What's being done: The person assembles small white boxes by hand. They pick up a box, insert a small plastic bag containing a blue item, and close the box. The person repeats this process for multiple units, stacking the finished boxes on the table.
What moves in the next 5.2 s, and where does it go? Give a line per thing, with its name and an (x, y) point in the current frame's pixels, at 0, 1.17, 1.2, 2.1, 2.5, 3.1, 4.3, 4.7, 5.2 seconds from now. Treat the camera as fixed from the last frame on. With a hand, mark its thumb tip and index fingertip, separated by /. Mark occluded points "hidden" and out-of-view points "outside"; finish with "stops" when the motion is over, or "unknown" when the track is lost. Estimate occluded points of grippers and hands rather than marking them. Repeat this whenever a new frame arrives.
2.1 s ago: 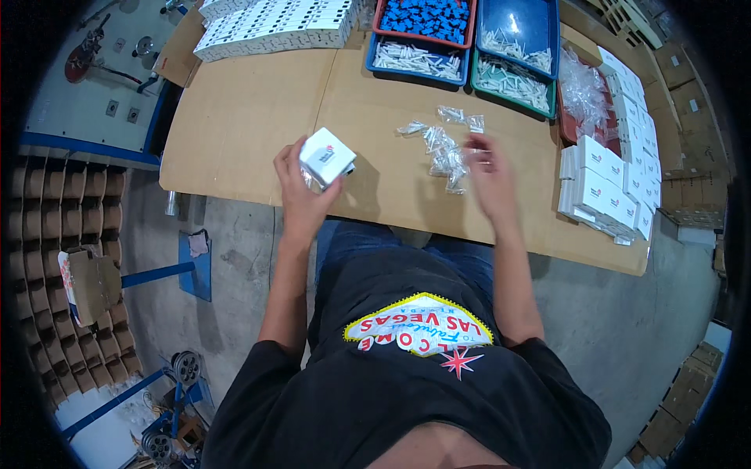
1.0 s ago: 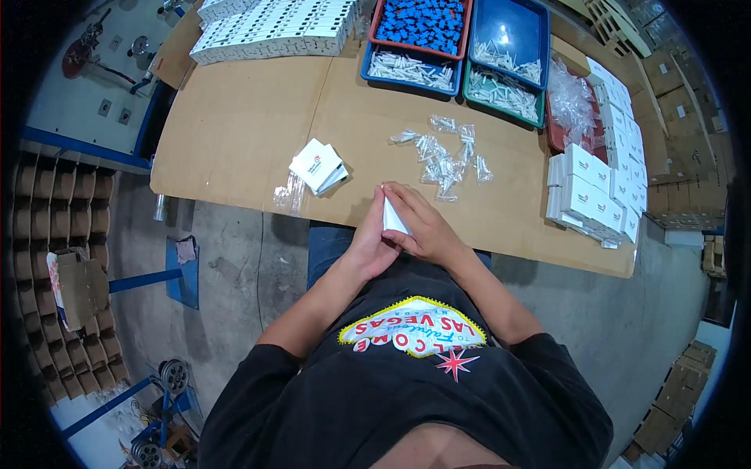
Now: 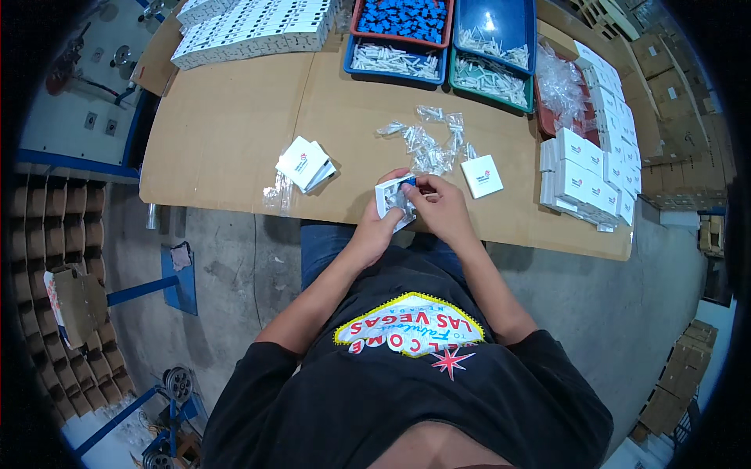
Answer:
white box tray with patterned interior: (394, 200) (368, 195) (371, 195) (399, 205) (386, 209) (389, 205) (403, 204) (442, 180) (496, 178)
white box lid with logo: (482, 176) (482, 176) (482, 176) (438, 196) (400, 211) (401, 206) (404, 200) (443, 184) (498, 176)
left hand: (401, 213)/(406, 172) (371, 186)/(374, 169) (372, 186)/(375, 170) (377, 179)/(406, 174) (379, 182)/(411, 186) (408, 219)/(412, 207) (405, 211)/(407, 189) (371, 188)/(345, 159) (316, 185)/(280, 154)
right hand: (407, 190)/(415, 184) (383, 205)/(385, 197) (385, 205)/(387, 198) (434, 217)/(442, 175) (404, 237)/(399, 194) (411, 225)/(407, 184) (412, 216)/(410, 196) (460, 187)/(461, 177) (496, 181)/(507, 173)

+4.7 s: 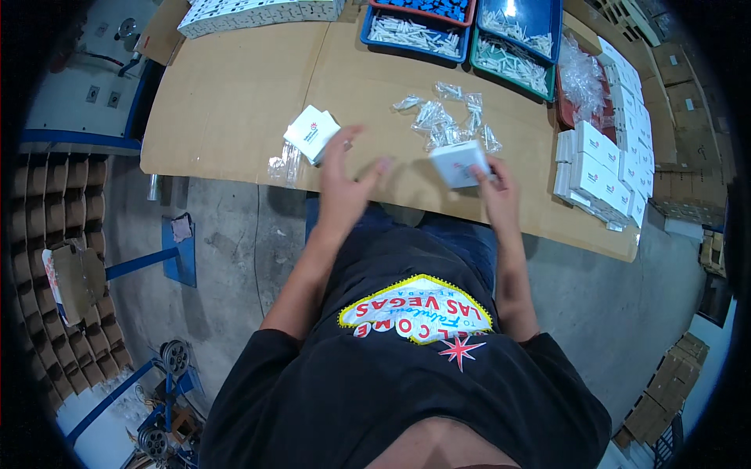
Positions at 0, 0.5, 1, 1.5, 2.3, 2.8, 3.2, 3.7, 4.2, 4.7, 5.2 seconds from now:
white box tray with patterned interior: (458, 159) (512, 163) stops
white box lid with logo: (460, 164) (514, 161) stops
white box tray with patterned interior: hidden (312, 139) (415, 171) (410, 184) (425, 187) (417, 179) (345, 150) (388, 172) (391, 175) (397, 176) (400, 177)
white box lid with logo: (311, 130) (312, 131) (420, 165) (417, 180) (514, 156) (527, 161) (527, 161) (527, 161) (527, 161) (529, 161) (425, 174)
left hand: (383, 163)/(358, 131) (324, 156)/(289, 123) (415, 190)/(396, 139) (391, 157)/(424, 160) (427, 188)/(436, 157) (421, 195)/(429, 154) (370, 160)/(354, 131) (387, 162)/(393, 141) (380, 159)/(395, 151) (379, 157)/(404, 152) (385, 159)/(416, 164)
right hand: (475, 169)/(477, 158) (511, 166)/(522, 159) (404, 179)/(415, 140) (400, 208)/(406, 157) (503, 159)/(524, 145) (427, 167)/(426, 162) (437, 165)/(433, 160) (439, 53)/(450, 35) (420, 174)/(420, 167) (512, 161)/(528, 147) (414, 202)/(418, 157)

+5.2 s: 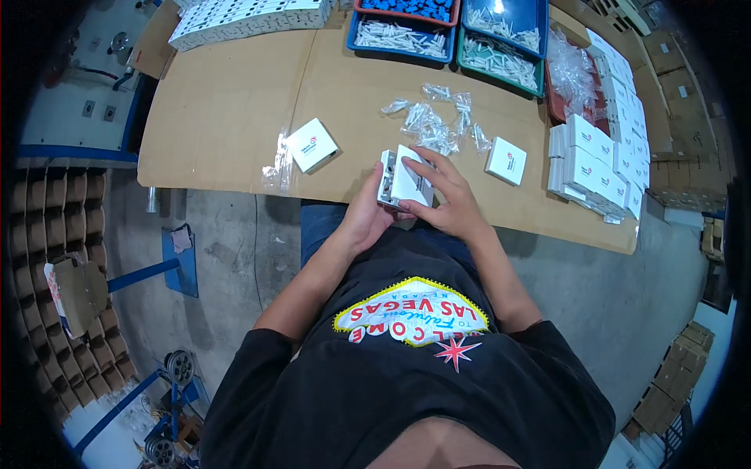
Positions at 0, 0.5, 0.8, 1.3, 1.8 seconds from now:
white box tray with patterned interior: (391, 181) (389, 182) (394, 180) (405, 186) (402, 174)
left hand: (375, 163)/(407, 167) (376, 164)/(402, 166) (403, 191)/(406, 180) (417, 203)/(420, 187) (394, 181)/(400, 176)
right hand: (405, 205)/(407, 161) (396, 211)/(395, 166) (405, 206)/(402, 160) (419, 141)/(416, 154) (410, 189)/(417, 152)

